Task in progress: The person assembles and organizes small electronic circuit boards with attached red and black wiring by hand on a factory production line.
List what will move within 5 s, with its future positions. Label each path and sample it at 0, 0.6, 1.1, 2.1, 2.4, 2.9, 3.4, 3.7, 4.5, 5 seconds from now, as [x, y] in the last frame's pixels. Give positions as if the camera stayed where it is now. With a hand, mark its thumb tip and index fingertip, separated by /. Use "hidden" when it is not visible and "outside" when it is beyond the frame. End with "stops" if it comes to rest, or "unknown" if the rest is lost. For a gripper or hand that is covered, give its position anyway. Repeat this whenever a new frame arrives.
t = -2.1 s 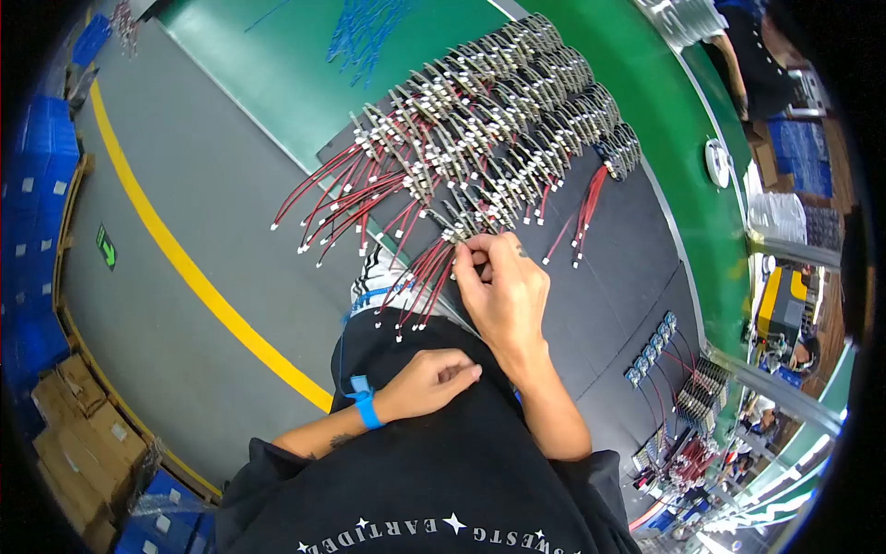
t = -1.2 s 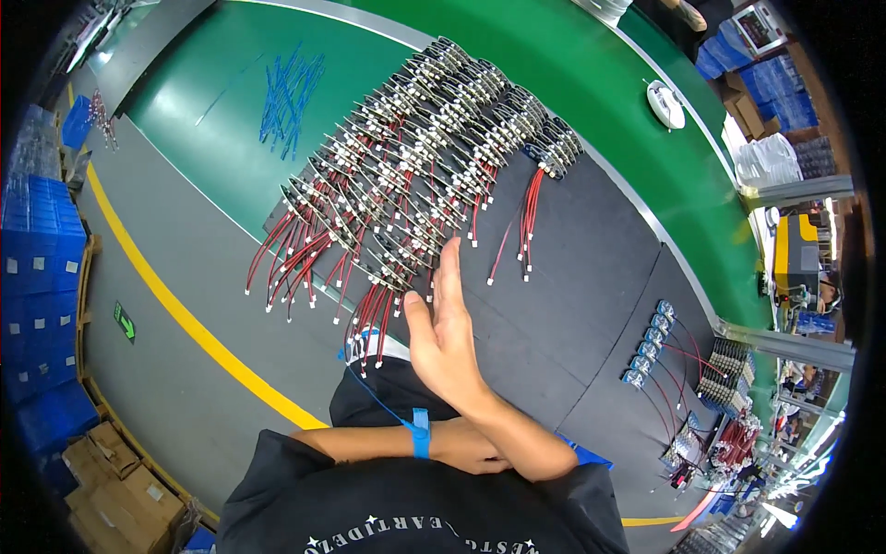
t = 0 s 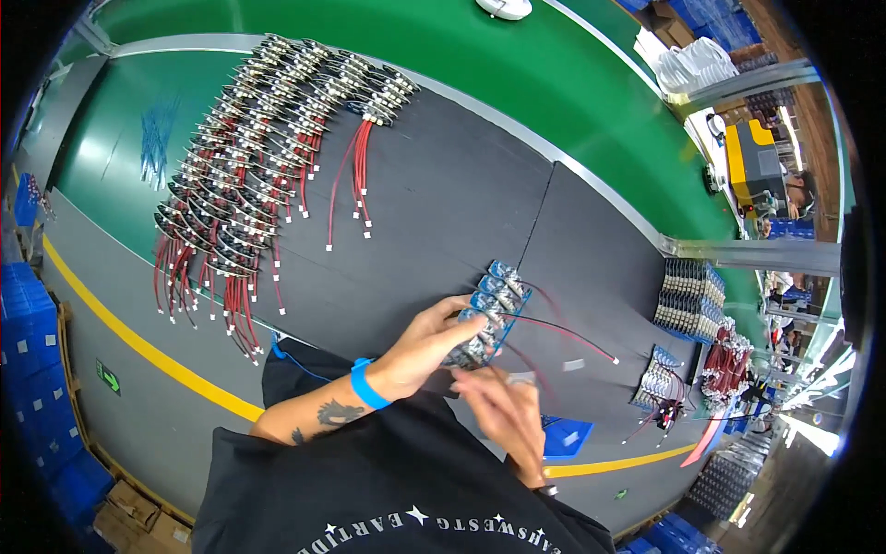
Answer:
strip of wired blue circuit boards: [487, 316] [445, 288] [441, 301] [446, 311] [440, 315] [444, 308] [435, 312] [441, 316] [444, 321] [434, 330]
thin blue edge rail: [507, 324] [477, 286] [472, 310] [460, 335] [454, 338] [456, 332] [445, 337] [461, 338] [472, 352] [470, 358]
left hand: [480, 316]/[491, 309] [427, 270]/[434, 277] [434, 273]/[451, 283] [452, 301]/[436, 306] [444, 284]/[447, 304] [436, 274]/[443, 301] [428, 270]/[444, 287] [439, 281]/[450, 304] [445, 286]/[454, 302] [445, 289]/[457, 312]
right hand: [464, 387]/[461, 376] [444, 378]/[452, 371] [421, 383]/[417, 390] [426, 370]/[423, 378] [418, 373]/[413, 379] [438, 355]/[443, 367] [431, 361]/[429, 368] [461, 334]/[467, 339] [467, 355]/[477, 360] [469, 360]/[467, 363]

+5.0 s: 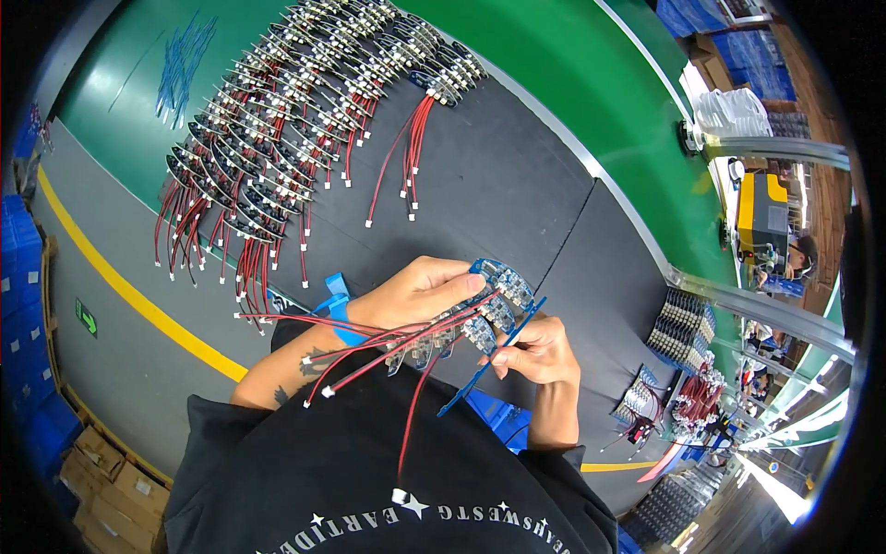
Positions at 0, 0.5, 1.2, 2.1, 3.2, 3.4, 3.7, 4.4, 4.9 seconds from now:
strip of wired blue circuit boards: [460, 321] [456, 324] [454, 326] [527, 232] [517, 268] [516, 276] [507, 275] [481, 280] [486, 283]
thin blue edge rail: [496, 356] [493, 362] [487, 361] [592, 312] stops
left hand: [478, 283]/[483, 306] [476, 289]/[490, 307] [480, 289]/[492, 313] [540, 222]/[532, 214] [495, 252]/[494, 245] [486, 269]/[485, 258] [464, 270]/[464, 255] [477, 260]/[472, 245] [490, 255]/[481, 240]
right hand: [489, 356]/[487, 358] [495, 360]/[493, 359] [514, 325]/[503, 333] [570, 265]/[596, 205] [521, 285]/[531, 253] [533, 288]/[542, 262] [536, 304]/[549, 280] [468, 310]/[484, 290] [487, 348]/[501, 320]

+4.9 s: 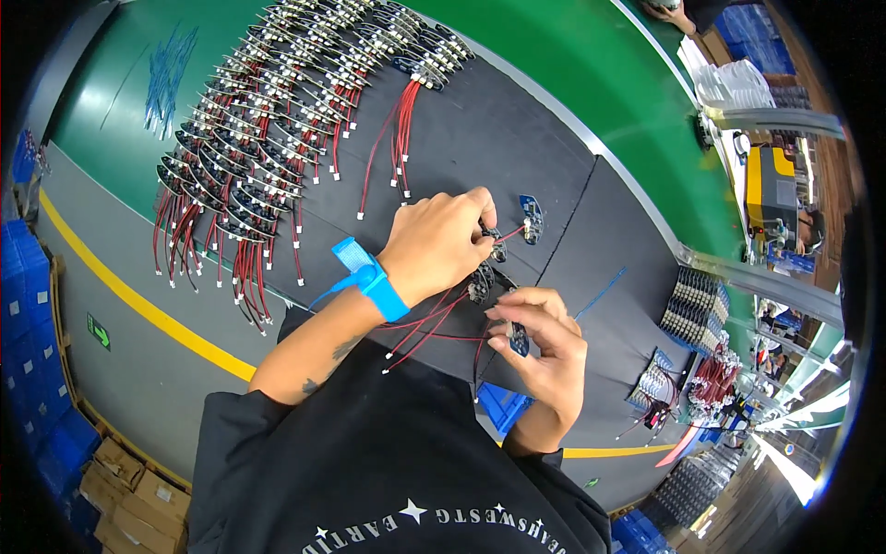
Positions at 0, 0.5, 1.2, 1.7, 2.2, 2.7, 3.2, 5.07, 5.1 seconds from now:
strip of wired blue circuit boards: [487, 270] [490, 279] [488, 284] [466, 281] [461, 289] [462, 272] [466, 271] [456, 266] [454, 259]
left hand: [491, 240]/[481, 225] [494, 244]/[485, 228] [422, 337]/[449, 319] [403, 326]/[407, 317] [413, 333]/[408, 306] [423, 291]/[426, 282] [418, 295]/[425, 281] [418, 294]/[412, 291] [417, 289]/[410, 286]
right hand: [492, 337]/[504, 308] [476, 317]/[488, 301] [517, 305]/[525, 292] [577, 330]/[587, 324] [451, 330]/[458, 321] [501, 265]/[504, 250] [453, 312]/[470, 303] [489, 267]/[490, 248] [489, 261]/[490, 242]

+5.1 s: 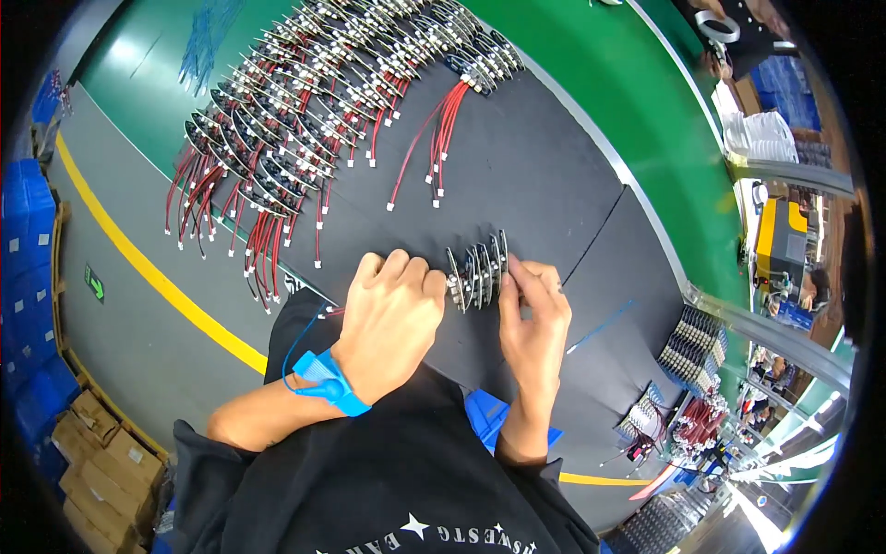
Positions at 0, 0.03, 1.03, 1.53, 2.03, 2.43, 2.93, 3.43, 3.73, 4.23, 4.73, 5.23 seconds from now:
strip of wired blue circuit boards: [478, 273] [477, 266] [451, 101] stops
panel of wired blue circuit boards: [641, 415] [641, 415] [641, 415] [641, 415] [649, 402] [645, 406] [556, 341] [545, 270] [516, 301] [476, 294] [433, 254] [386, 272]
strip of wired blue circuit boards: hidden hidden hidden hidden [654, 407] [648, 412] [569, 361] [582, 293] [551, 315] [521, 318] [594, 315] [594, 315]
thin blue edge rail: hidden hidden hidden hidden hidden hidden [537, 306] [485, 230] [455, 258] [461, 243] [404, 218] [365, 227]
left hand: [435, 295]/[429, 291] [435, 290]/[428, 286] [431, 137]/[413, 133] [431, 271]/[420, 265] [433, 325]/[425, 325] [438, 326]/[449, 314] [517, 337]/[535, 349] [472, 323]/[506, 274] [458, 315]/[487, 297] [444, 267]/[477, 283] [405, 245]/[445, 250] [356, 234]/[397, 261]
right hand: [508, 279]/[512, 261] [509, 273]/[513, 255] [490, 151]/[501, 124] [479, 184]/[514, 140] [642, 395]/[649, 406] [650, 432]/[642, 425] [506, 424]/[511, 413] [558, 433]/[552, 425] [587, 318]/[560, 307] [558, 297]/[540, 286] [664, 390]/[663, 381] [456, 229]/[450, 205]

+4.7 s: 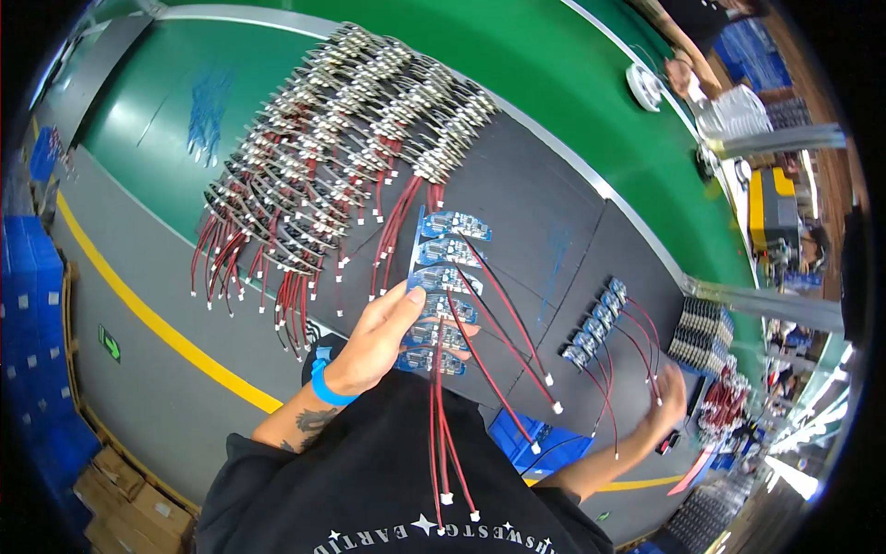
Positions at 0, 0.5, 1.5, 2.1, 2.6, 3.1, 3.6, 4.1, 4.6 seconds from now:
panel of wired blue circuit boards: [443, 291] [406, 312] [380, 314] [320, 336] [380, 320] [326, 343] [379, 318] [339, 341] [350, 331]
thin blue edge rail: [414, 263] [381, 275] [351, 260] [300, 243] [370, 259] [324, 236] [389, 244] [373, 241] [362, 238]
small wired circuit board: hidden [423, 256] [419, 178] [429, 178] hidden hidden hidden hidden hidden
small wired circuit board: hidden hidden [380, 276] [411, 192] [412, 188] hidden hidden hidden hidden
small wired circuit board: hidden hidden hidden [316, 304] [385, 290] [403, 195] [403, 197] hidden hidden
small wired circuit board: hidden hidden hidden hidden hidden [331, 328] [388, 302] [374, 288] [389, 208]
left hand: [418, 287]/[452, 286] [375, 282]/[413, 301] [343, 286]/[373, 294] [287, 277]/[316, 294] [363, 284]/[382, 288] [300, 274]/[330, 314] [361, 274]/[383, 284] [323, 280]/[350, 323] [321, 286]/[351, 312]
right hand: [676, 377]/[674, 368] [460, 267]/[451, 247] [439, 197]/[445, 186] [432, 217]/[435, 205] [410, 296]/[404, 285] [422, 211]/[424, 202] [407, 300]/[400, 288] [403, 287]/[394, 275] [409, 248]/[406, 229]

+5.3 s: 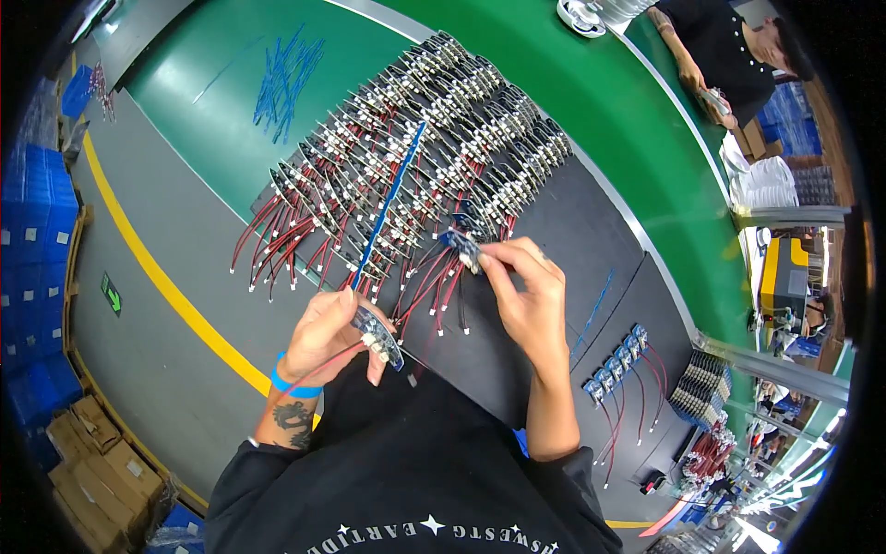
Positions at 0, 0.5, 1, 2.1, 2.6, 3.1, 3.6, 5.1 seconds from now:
panel of wired blue circuit boards: [378, 337] [448, 335] [441, 293] [460, 247] stops
strip of wired blue circuit boards: [616, 361] [616, 361] [616, 361] [616, 361] [616, 361] [616, 361] [619, 353] [584, 359]
thin blue edge rail: [389, 205] [458, 250] [374, 229] [122, 307] [102, 296] hidden hidden hidden
left hand: [347, 292]/[393, 337] [431, 332]/[410, 352] [364, 320]/[363, 378] [188, 410]/[249, 441] [162, 380]/[221, 422] [240, 203]/[231, 241] [212, 162]/[230, 164] [472, 450]/[458, 436]
right hand: [486, 260]/[487, 249] [466, 340]/[465, 321] [464, 300]/[464, 290] [471, 258]/[478, 250] [476, 260]/[484, 256] [504, 272]/[511, 257] [601, 394]/[614, 386] [383, 325]/[366, 296]

